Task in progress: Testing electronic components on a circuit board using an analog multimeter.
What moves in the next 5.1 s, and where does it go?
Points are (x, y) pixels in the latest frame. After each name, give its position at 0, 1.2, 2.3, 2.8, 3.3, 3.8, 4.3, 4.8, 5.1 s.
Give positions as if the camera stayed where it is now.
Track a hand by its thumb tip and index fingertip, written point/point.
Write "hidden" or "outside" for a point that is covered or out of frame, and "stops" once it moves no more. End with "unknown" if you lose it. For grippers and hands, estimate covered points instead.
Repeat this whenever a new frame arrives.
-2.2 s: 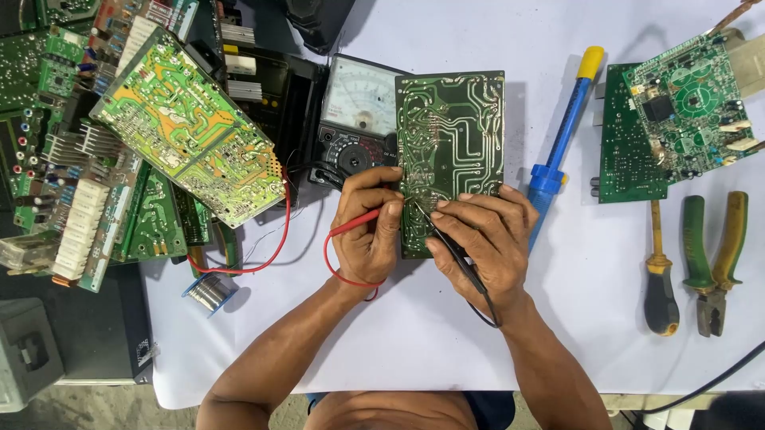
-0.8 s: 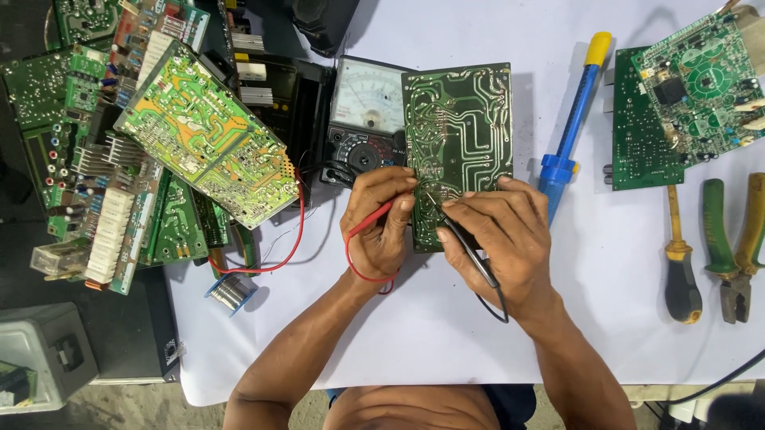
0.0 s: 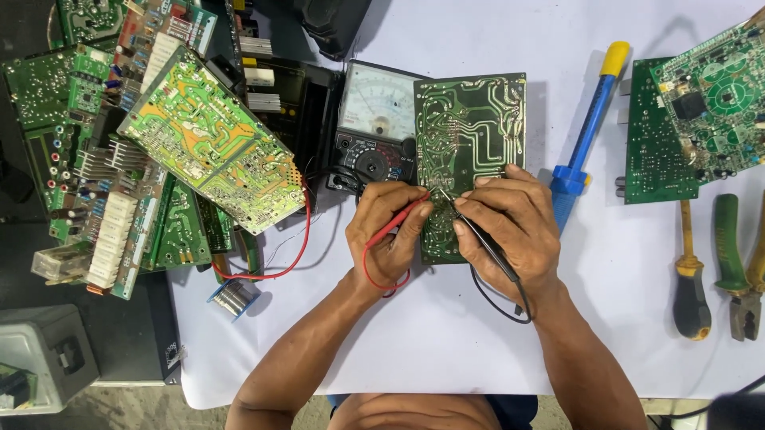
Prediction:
right hand: (454, 221)/(454, 206) (457, 212)/(460, 195) (456, 214)/(456, 191) (463, 213)/(463, 187) (456, 211)/(459, 187) (459, 220)/(454, 197) (463, 218)/(458, 202) (466, 221)/(465, 207) (459, 231)/(457, 219)

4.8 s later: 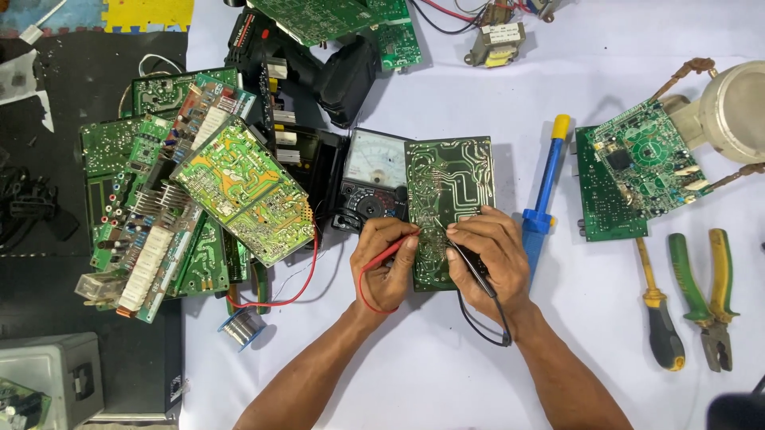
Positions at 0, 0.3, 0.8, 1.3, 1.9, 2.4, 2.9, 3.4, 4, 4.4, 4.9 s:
black multimeter test probe: (471, 265) (466, 272) (466, 273) (465, 274) (461, 276) (468, 282) (474, 278) (474, 278) (472, 276) (473, 282) (470, 283)
left hand: (414, 237)/(414, 229) (415, 238)/(415, 229) (415, 240)/(417, 233) (408, 243)/(412, 234) (412, 242)/(415, 234) (406, 240)/(412, 235) (408, 242)/(413, 242) stops
right hand: (447, 248)/(446, 236) (442, 256)/(440, 246) (442, 258)/(442, 245) (440, 259)/(442, 249) (438, 260)/(436, 248) (440, 266)/(438, 259) (449, 259)/(446, 254) (447, 258)/(446, 252) (445, 257)/(445, 250) (446, 265)/(446, 259) (444, 262)/(444, 256)

